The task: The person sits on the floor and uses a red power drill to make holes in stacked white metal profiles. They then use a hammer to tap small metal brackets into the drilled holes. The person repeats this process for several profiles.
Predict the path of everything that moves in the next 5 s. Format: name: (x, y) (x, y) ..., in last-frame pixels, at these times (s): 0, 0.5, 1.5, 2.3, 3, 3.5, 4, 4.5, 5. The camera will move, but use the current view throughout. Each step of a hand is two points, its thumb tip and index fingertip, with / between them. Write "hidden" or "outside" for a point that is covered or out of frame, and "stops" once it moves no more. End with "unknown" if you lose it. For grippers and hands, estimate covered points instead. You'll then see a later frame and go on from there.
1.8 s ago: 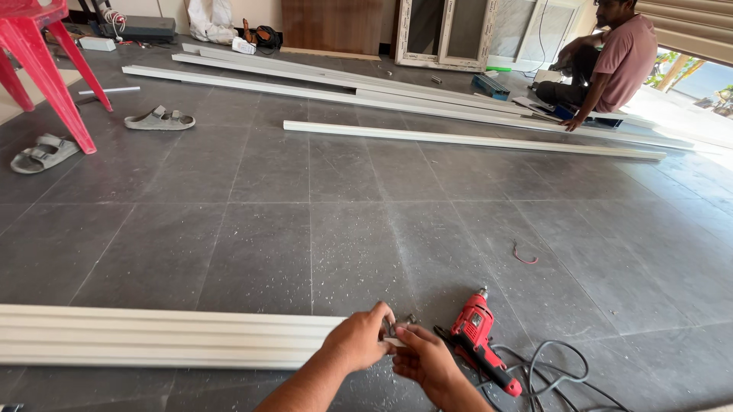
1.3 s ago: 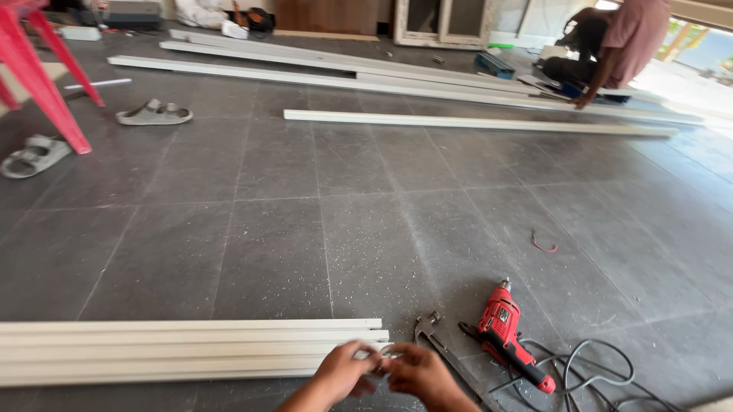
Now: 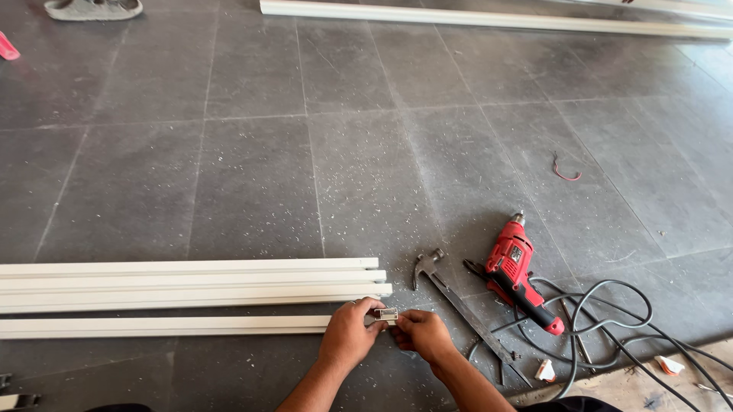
white metal profile: (195, 326) (214, 323) (216, 324) (215, 329) (185, 325) (186, 325) (187, 321) (206, 322) (216, 326)
right hand: (399, 318)/(392, 324) (404, 310)/(401, 311) (404, 315)/(403, 304) (405, 313)/(403, 302) (577, 255)/(549, 246) (643, 110)/(617, 83) unknown

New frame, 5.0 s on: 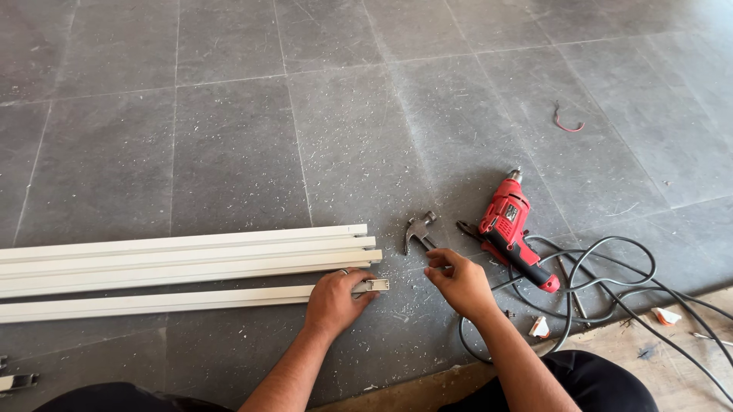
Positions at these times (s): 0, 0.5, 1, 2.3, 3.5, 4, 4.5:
claw hammer: (428, 244) (428, 244) (428, 244) (428, 244) (430, 250) (422, 255) (402, 267)
right hand: (428, 273)/(431, 257) (428, 274)/(432, 259) (380, 286)/(374, 276) (397, 273)/(392, 264) (442, 266)/(448, 250) (429, 269)/(441, 272) (414, 282)/(421, 277)

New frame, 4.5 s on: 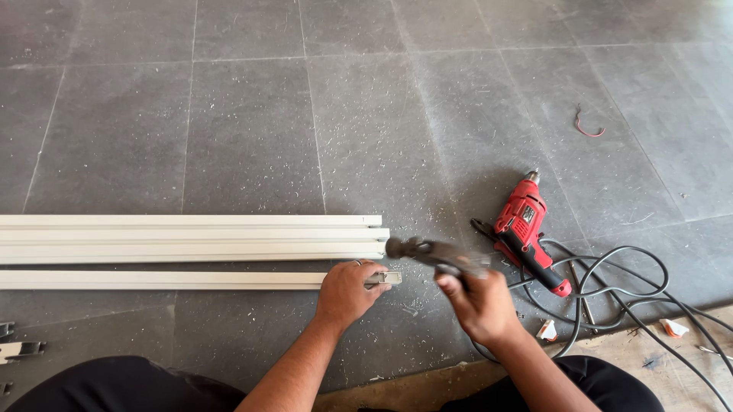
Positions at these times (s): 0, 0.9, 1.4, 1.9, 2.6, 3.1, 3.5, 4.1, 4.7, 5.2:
claw hammer: (447, 261) (450, 251) (452, 240) (448, 238) (440, 239) (438, 240) (432, 240) (424, 237) (442, 221) (444, 220)
small metal bracket: (388, 278) (388, 271) (382, 249) (382, 249) (383, 247) (382, 248) (381, 248) (379, 248) (372, 232) (375, 229)
white metal profile: (200, 280) (200, 281) (215, 285) stops
white metal profile: (197, 252) (197, 252) (197, 252) (222, 254) (220, 254) (219, 255) (217, 253) stops
white metal profile: (195, 236) (195, 236) (195, 236) (195, 236) (195, 236) (195, 236) (195, 236) (195, 236) (195, 236) (213, 230)
left hand: (389, 290)/(383, 272) (393, 284)/(386, 266) (385, 257)/(376, 240) (384, 258)/(378, 243) (385, 259)/(378, 242) (383, 259)/(377, 243) (383, 259)/(377, 244) (380, 258)/(377, 242) (373, 237)/(367, 223) (379, 239)/(370, 224)
right hand: (434, 278)/(440, 273) (442, 258)/(452, 263) (438, 247)/(441, 262) (432, 250)/(443, 268) (430, 252)/(439, 271) (429, 252)/(440, 271) (425, 253)/(438, 267) (423, 255)/(436, 256) (438, 241)/(447, 247) (439, 241)/(447, 248)

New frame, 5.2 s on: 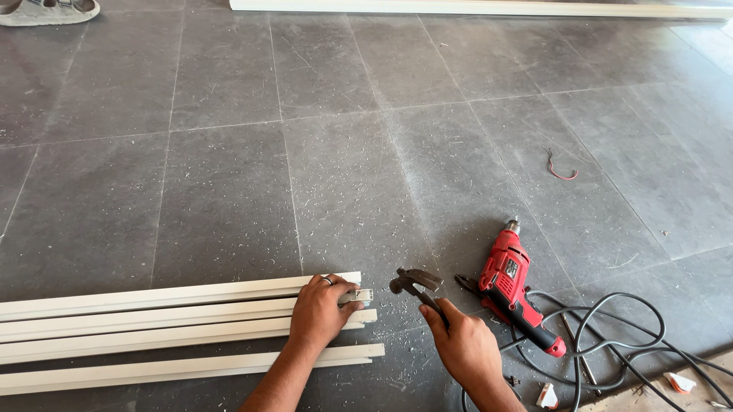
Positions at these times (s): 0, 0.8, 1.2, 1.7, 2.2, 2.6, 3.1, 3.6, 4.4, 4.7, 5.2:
claw hammer: (425, 298) (425, 298) (412, 301) (388, 292) (389, 277) (407, 293) (423, 292) (426, 289) (422, 288) (420, 293) (406, 289)
small metal bracket: (360, 295) (359, 295) (358, 296) (353, 298) (357, 298) (357, 299) (349, 274) stops
white metal profile: (180, 294) (180, 294) (180, 294) (180, 294) (180, 294) (180, 294) (180, 294) (180, 294) (181, 293) (187, 293) (164, 293)
left hand: (364, 307)/(354, 290) (362, 306)/(354, 291) (362, 307)/(354, 290) (362, 308)/(354, 290) (363, 308)/(356, 290) (361, 307)/(356, 292) (353, 283)/(344, 266) stops
right hand: (425, 309)/(435, 313) (423, 309)/(433, 313) (411, 311)/(423, 318) (384, 307)/(402, 311) (381, 300)/(395, 295) (404, 312)/(418, 317) (422, 306)/(431, 314) (424, 299)/(432, 310) (418, 300)/(427, 310) (418, 305)/(427, 314) (402, 300)/(412, 301)

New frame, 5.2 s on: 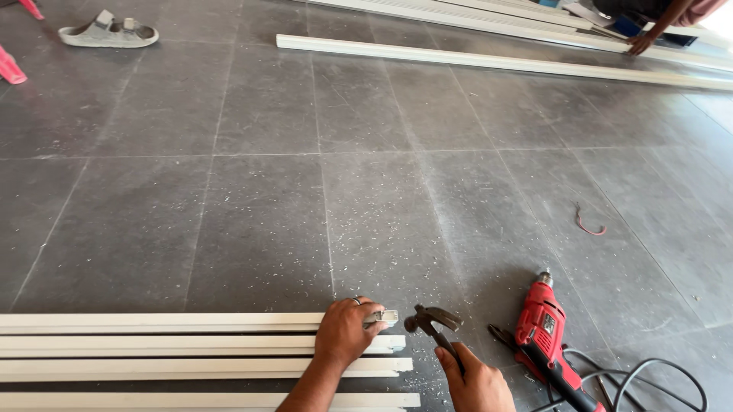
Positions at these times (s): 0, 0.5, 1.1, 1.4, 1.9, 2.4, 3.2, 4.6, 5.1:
red power drill: (543, 335) (543, 335) (543, 335) (543, 335) (543, 335) (543, 335) (545, 326) outside outside
claw hammer: (439, 336) (408, 322) (415, 298) (443, 328) (458, 336) (454, 341) stops
white metal profile: (210, 401) (210, 401) (210, 401) (210, 401) (210, 401) (207, 403) (212, 393) (191, 406) (191, 406)
white metal profile: (206, 368) (206, 368) (206, 368) (206, 368) (206, 368) (206, 368) (211, 374) (191, 388) (191, 388)
white metal profile: (203, 344) (203, 344) (203, 344) (203, 344) (203, 344) (203, 344) (209, 356) (189, 369) (189, 369)
white metal profile: (198, 322) (195, 322) (202, 321) (209, 324) (220, 326) (212, 333) (212, 342) (185, 354) (185, 354)
left hand: (388, 327)/(380, 311) (388, 327)/(381, 310) (388, 328)/(381, 312) (388, 330)/(383, 314) (388, 318)/(381, 302) outside/(346, 312) outside/(344, 328) outside/(350, 333) outside/(349, 334)
right hand: (441, 350)/(449, 351) (414, 335)/(430, 344) (415, 320)/(425, 320) (448, 344)/(461, 354) (462, 357)/(471, 351) (456, 362)/(465, 337) (524, 355)/(553, 310) outside/(506, 395) outside/(447, 407)

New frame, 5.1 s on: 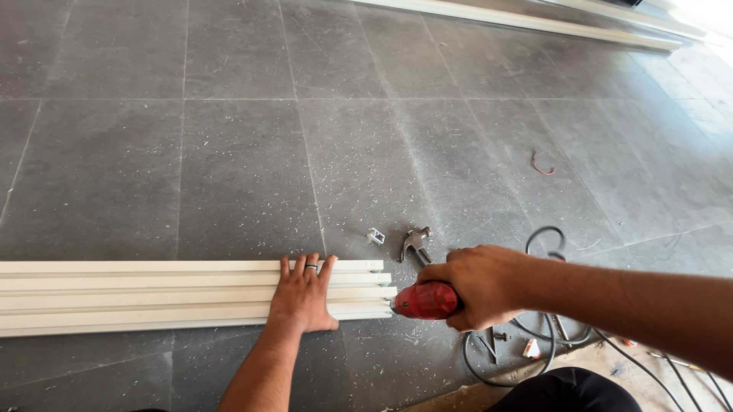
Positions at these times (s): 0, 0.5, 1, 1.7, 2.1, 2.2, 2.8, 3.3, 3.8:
red power drill: (438, 300) (435, 297) (430, 292) (431, 289) (435, 265) (458, 251) (532, 291) (508, 268) (490, 252)
white metal profile: (197, 318) (197, 318) (197, 318) (197, 318) (197, 318) (189, 310) (165, 290) (119, 280) (151, 227)
white metal profile: (197, 301) (197, 301) (197, 301) (197, 301) (197, 301) (185, 292) (164, 266) (114, 255) (146, 202)
white metal profile: (195, 283) (195, 283) (195, 283) (195, 283) (195, 283) (182, 275) (161, 246) (108, 234) (142, 179)
white metal profile: (191, 268) (191, 268) (191, 268) (191, 268) (191, 268) (178, 260) (158, 229) (103, 213) (140, 159)
left hand: (331, 330)/(330, 255) (332, 329)/(331, 253) (331, 328)/(331, 253) (332, 327)/(332, 252) (328, 326)/(329, 248) (325, 324)/(327, 245) (267, 300)/(268, 205) (234, 289)/(232, 178) (231, 237)/(224, 133)
right hand: (457, 327)/(423, 291) (457, 326)/(419, 289) (450, 317)/(412, 282) (453, 312)/(415, 282) (453, 298)/(412, 253) (472, 283)/(440, 233) (536, 314)/(537, 273) (504, 297)/(504, 262) (490, 283)/(490, 250)

